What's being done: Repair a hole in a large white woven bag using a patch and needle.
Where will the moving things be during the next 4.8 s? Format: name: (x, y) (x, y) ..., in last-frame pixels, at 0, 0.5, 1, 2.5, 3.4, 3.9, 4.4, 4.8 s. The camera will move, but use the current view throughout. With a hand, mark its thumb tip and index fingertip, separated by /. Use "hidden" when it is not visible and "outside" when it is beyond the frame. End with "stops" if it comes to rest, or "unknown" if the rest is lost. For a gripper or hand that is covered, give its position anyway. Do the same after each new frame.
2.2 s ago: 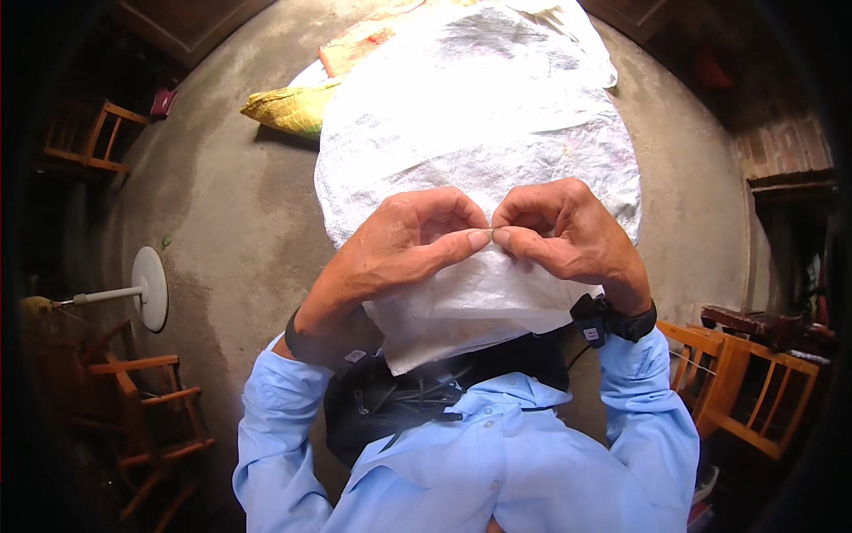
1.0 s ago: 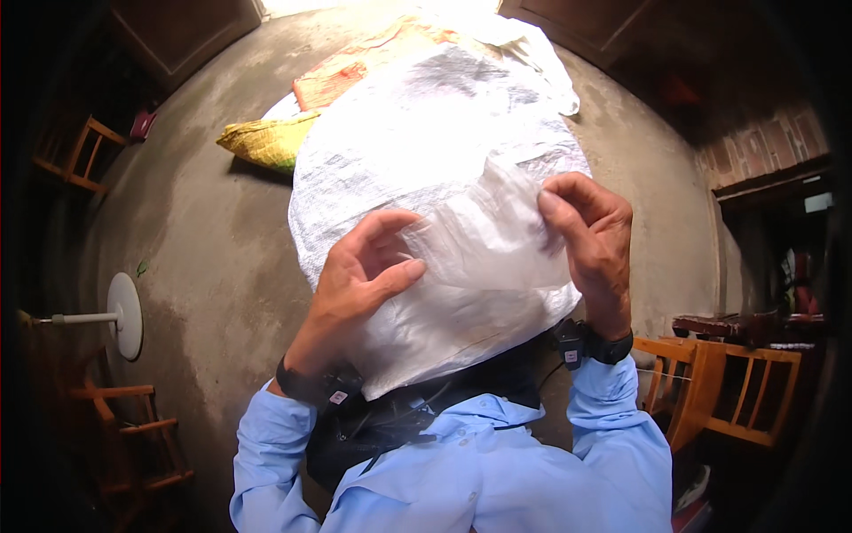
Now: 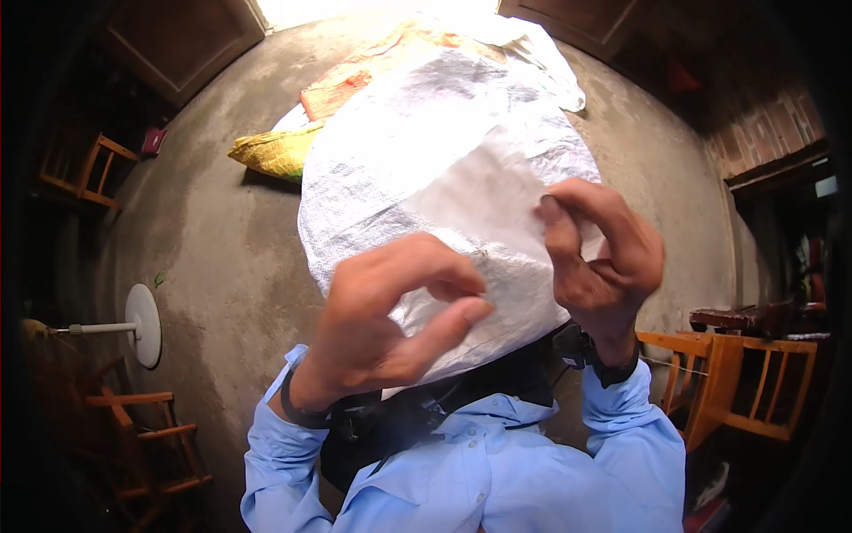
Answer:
white woven plastic sheet: (486, 200) (458, 262) (482, 269) (447, 295) (448, 304) (443, 311) (451, 316) (449, 200)
left hand: (473, 309)/(471, 284) (440, 282)/(444, 225) (417, 321)/(461, 263) (395, 275)/(379, 245) (394, 299)/(386, 267) (393, 299)/(390, 278) (393, 295)/(378, 284) (355, 166)/(348, 137)
right hand: (546, 211)/(550, 202) (503, 296)/(496, 287) (534, 271)/(513, 265) (518, 291)/(516, 270) (518, 296)/(523, 282) (522, 301)/(527, 296) (518, 287)/(522, 279) (552, 165)/(556, 149)

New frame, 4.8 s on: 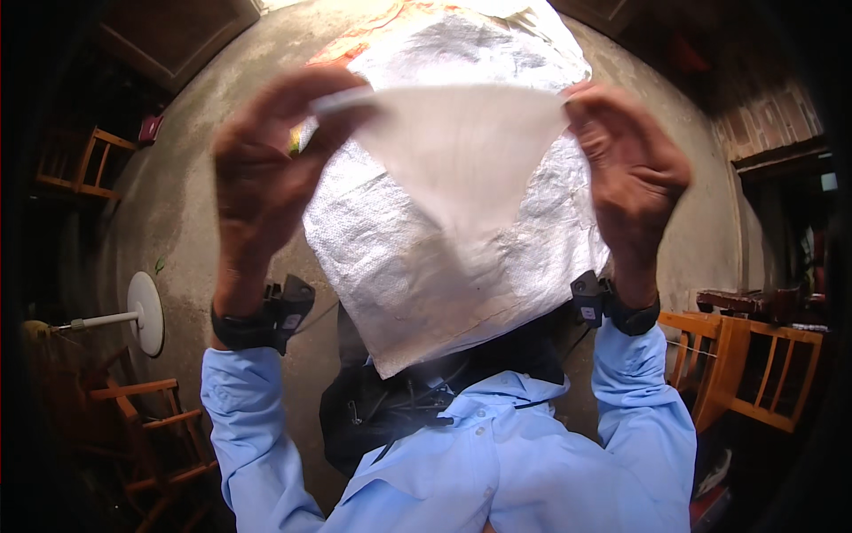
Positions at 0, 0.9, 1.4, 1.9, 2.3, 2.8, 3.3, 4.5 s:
white woven plastic sheet: (463, 153) (424, 188) (436, 182) (438, 182) (438, 180) (437, 177) (436, 178) (439, 184)
left hand: (359, 119)/(351, 89) (391, 255)/(399, 236) (396, 246)/(421, 218) (393, 246)/(419, 210) (393, 254)/(430, 210) (402, 264)/(433, 210) (411, 264)/(432, 209) (399, 262)/(426, 254)
right hand: (573, 121)/(577, 103) (506, 251)/(507, 242) (479, 242)/(494, 229) (476, 247)/(494, 243) (479, 239)/(496, 222) (487, 239)/(503, 221) (495, 237)/(508, 223) (483, 249)/(509, 237)

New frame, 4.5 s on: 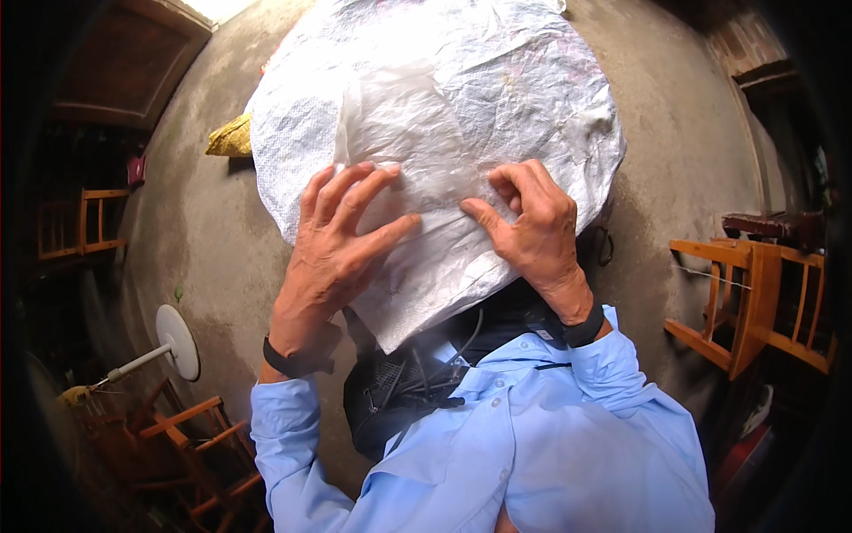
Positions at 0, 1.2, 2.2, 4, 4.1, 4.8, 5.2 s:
white woven plastic sheet: (406, 147) (390, 151) (396, 159) (414, 171) (409, 169) (415, 151) (425, 130)
black-handled scissors: (604, 240) (604, 240) (604, 240) (604, 240) (604, 240) (591, 229) (640, 238)
left hand: (384, 238)/(409, 224) (398, 318)/(397, 253) (364, 214)/(328, 194) (403, 212)/(399, 208) (399, 214)/(395, 210) (413, 185)/(422, 176) (430, 154)/(442, 140)
right hand: (471, 205)/(497, 186) (479, 205)/(494, 203) (477, 206)/(495, 203) (638, 182)/(632, 184) (628, 198)/(624, 201) (579, 245)/(591, 248) (615, 253)/(621, 242)

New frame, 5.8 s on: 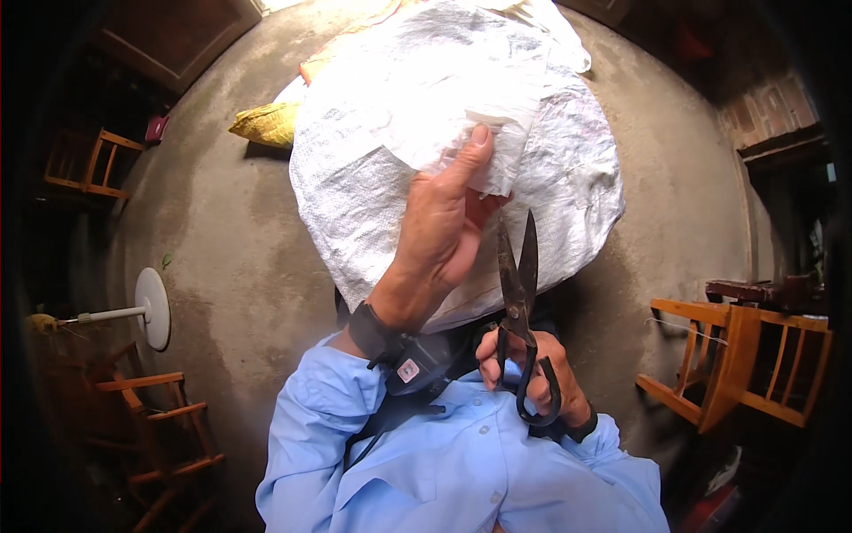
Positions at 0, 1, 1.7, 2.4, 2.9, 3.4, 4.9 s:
white woven plastic sheet: (463, 117) (473, 124) (479, 130) (493, 136) (494, 136) (509, 153) (511, 165)
black-handled scissors: (518, 314) (523, 306) (525, 299) (532, 284) (531, 291) (540, 289) (547, 287)
left hand: (483, 133)/(489, 127) (488, 140)/(498, 134) (491, 143)/(497, 133) (500, 156)/(517, 149) (499, 157)/(513, 148) (516, 172)/(528, 159) (526, 191)/(529, 171)
right hand: (545, 388)/(485, 354) (536, 375)/(489, 339) (538, 366)/(489, 333) (552, 338)/(487, 328) (547, 347)/(492, 340) (568, 342)/(489, 330) (575, 340)/(502, 335)

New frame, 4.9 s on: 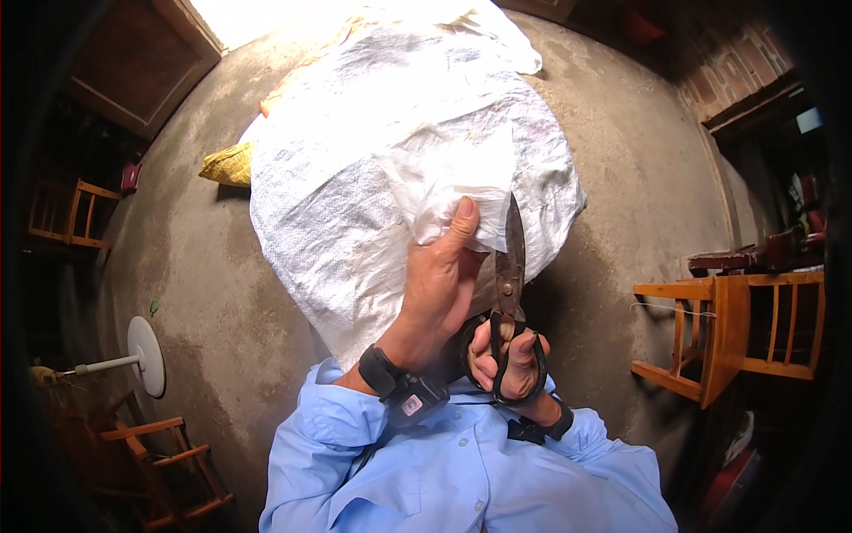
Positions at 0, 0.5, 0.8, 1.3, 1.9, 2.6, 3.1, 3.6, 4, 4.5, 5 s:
white woven plastic sheet: (453, 180) (462, 179) (463, 185) (473, 200) (474, 203) (478, 207) (483, 214) (492, 219) (510, 238) (522, 259) (539, 270)
black-handled scissors: (507, 293) (517, 284) (519, 283) (530, 277) (535, 280) (543, 273) (549, 266) (566, 252) (629, 231) (603, 241) (635, 258)
left hand: (468, 203)/(473, 182) (479, 211)/(479, 187) (485, 218)/(485, 198) (490, 229)/(492, 211) (491, 235)/(494, 221) (496, 244)/(493, 226) (498, 248)/(499, 237) (508, 259)/(505, 241) (519, 274)/(518, 249) (514, 308)/(512, 283) (461, 270)/(449, 221)
right hand: (536, 342)/(470, 346) (550, 325)/(471, 334) (555, 325)/(480, 338) (567, 307)/(490, 329) (574, 304)/(494, 331) (583, 297)/(507, 324) (590, 287)/(519, 317) (604, 265)/(541, 296) (637, 247)/(596, 261) (597, 255)/(570, 269) (576, 284)/(589, 285)

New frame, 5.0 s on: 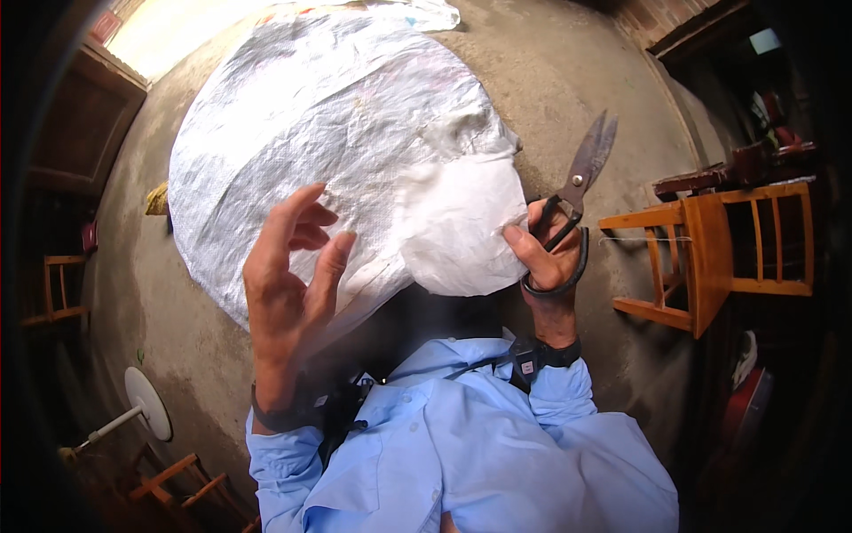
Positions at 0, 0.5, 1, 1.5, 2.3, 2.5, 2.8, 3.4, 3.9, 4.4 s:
black-handled scissors: (574, 189) (571, 208) hidden hidden hidden hidden hidden hidden hidden hidden
small white woven patch: hidden (501, 304) (385, 383) (362, 370) (328, 363) (320, 360) (332, 342) (326, 330) (330, 340) (328, 353)
left hand: (363, 244)/(340, 196) (478, 319)/(471, 309) (350, 409)/(346, 393) (338, 398)/(339, 386) (305, 367)/(314, 349) (299, 361)/(304, 353) (307, 360)/(316, 364) (300, 345)/(309, 354) (307, 354)/(309, 359) (300, 358)/(298, 358)
right hand: (509, 231)/(526, 229) (527, 235)/(535, 227) (511, 294)/(515, 295) (474, 297)/(462, 283) (320, 356)/(327, 356) (327, 371)/(336, 370) (330, 327)/(346, 324) (324, 313)/(337, 312) (337, 328)/(349, 322) (333, 346)/(343, 338)

